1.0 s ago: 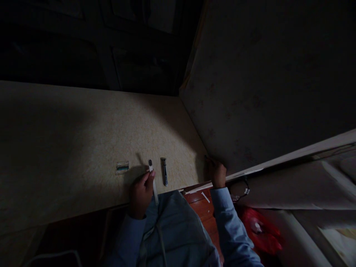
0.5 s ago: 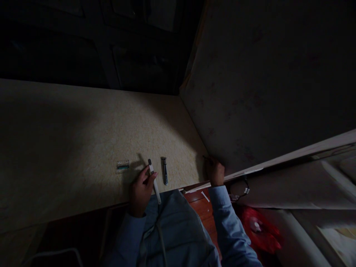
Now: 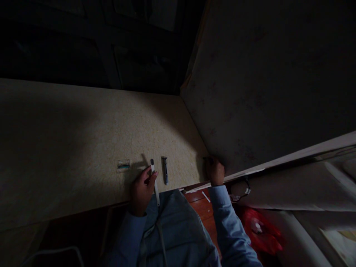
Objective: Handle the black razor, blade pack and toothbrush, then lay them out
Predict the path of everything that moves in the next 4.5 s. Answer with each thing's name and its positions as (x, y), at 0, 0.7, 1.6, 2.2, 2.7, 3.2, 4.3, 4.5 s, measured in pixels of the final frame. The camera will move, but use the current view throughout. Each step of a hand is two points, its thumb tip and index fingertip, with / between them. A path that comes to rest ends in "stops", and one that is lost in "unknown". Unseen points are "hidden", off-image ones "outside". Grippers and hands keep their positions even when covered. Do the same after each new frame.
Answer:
white toothbrush: (155, 182) (156, 183) (156, 183) (155, 183) (153, 176) (162, 174) (196, 164) (196, 164)
left hand: (157, 172)/(152, 167) (156, 172)/(153, 168) (156, 173)/(153, 167) (155, 173)/(154, 167) (154, 164)/(154, 165) (163, 161)/(163, 162) (160, 169)/(159, 165) (143, 170)/(142, 165)
right hand: (208, 160)/(207, 159) (211, 164)/(207, 161) (208, 164)/(206, 160) (183, 174)/(179, 172) (165, 173)/(168, 165) (169, 171)/(170, 164) (207, 165)/(204, 162) (209, 164)/(207, 164)

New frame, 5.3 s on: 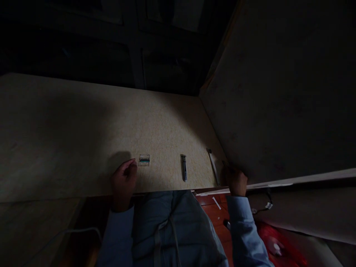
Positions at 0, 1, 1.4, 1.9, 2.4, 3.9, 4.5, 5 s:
black razor: (184, 168) (184, 168) (184, 168) (182, 164) (186, 168) (186, 183) (187, 182) (187, 176)
razor blade cartridge: (145, 160) (146, 161) (147, 161) (157, 160) (167, 163) (176, 179) (176, 172) (176, 169)
left hand: (135, 164)/(135, 161) (145, 162)/(148, 162) (145, 162)/(147, 164) (156, 163)/(154, 157) (169, 162)/(167, 161) (176, 180)/(180, 161) (177, 173)/(176, 166) (177, 176)/(173, 165)
right hand: (226, 168)/(227, 169) (225, 167)/(228, 168) (196, 169)/(197, 163) (181, 169)/(183, 164) (186, 175)/(184, 168) (177, 183)/(171, 179) (181, 178)/(176, 176) (188, 178)/(181, 167)

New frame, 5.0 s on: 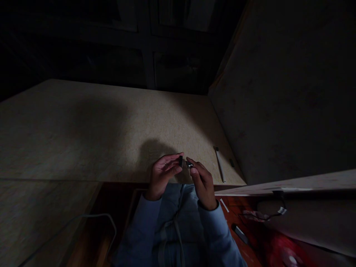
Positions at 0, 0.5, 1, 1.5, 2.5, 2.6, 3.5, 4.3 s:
razor blade cartridge: (181, 161) (183, 163) (184, 165) (185, 166) (186, 168) (186, 168) (187, 168) (185, 165)
left hand: (182, 167)/(178, 157) (185, 170)/(183, 159) (185, 172)/(185, 161) (185, 172)/(186, 162) (186, 171)/(188, 163) (186, 171)/(188, 164) (188, 172)/(190, 163) (186, 171)/(186, 159)
right hand: (192, 171)/(186, 160) (189, 169)/(184, 163) (190, 170)/(185, 164) (190, 171)/(185, 164) (190, 171)/(185, 168) stops

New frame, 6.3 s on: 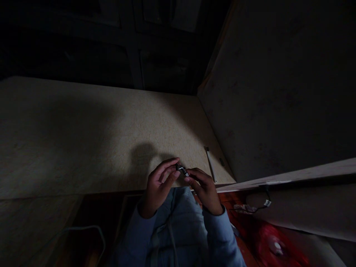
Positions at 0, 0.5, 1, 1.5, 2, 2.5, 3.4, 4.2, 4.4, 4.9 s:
black razor: (185, 173) (197, 169) (221, 159) (217, 160) (216, 161) (217, 162) (219, 164) stops
razor blade cartridge: (177, 166) (192, 161) (217, 153) stops
clear plastic blade pack: (142, 159) (142, 159) (142, 159) (142, 159) (143, 159) (143, 159) (171, 156) (191, 162) hidden hidden
left hand: (178, 171)/(178, 161) (179, 170)/(177, 162) (174, 168)/(175, 165) (173, 168)/(176, 167) (162, 165)/(164, 163) (147, 165)/(144, 151) (187, 164)/(185, 150) (205, 170)/(204, 153) (187, 166)/(188, 156) (182, 165)/(183, 158)
right hand: (185, 179)/(183, 174) (198, 175)/(197, 172) (220, 162)/(220, 164) (215, 162)/(217, 161) (218, 163)/(219, 162) (218, 163)/(220, 163) (210, 170)/(210, 165) (209, 157)/(211, 153) (217, 147)/(217, 145) (213, 148)/(214, 149)

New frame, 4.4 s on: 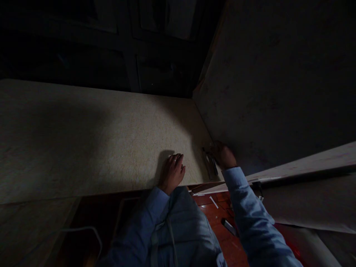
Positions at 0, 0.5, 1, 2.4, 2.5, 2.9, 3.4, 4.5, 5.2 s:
left hand: (184, 166)/(185, 156) (179, 165)/(180, 158) (179, 164)/(181, 159) (173, 162)/(177, 159) stops
right hand: (212, 147)/(212, 145) (208, 149)/(210, 149) (206, 147)/(209, 149) (174, 160)/(172, 159) stops

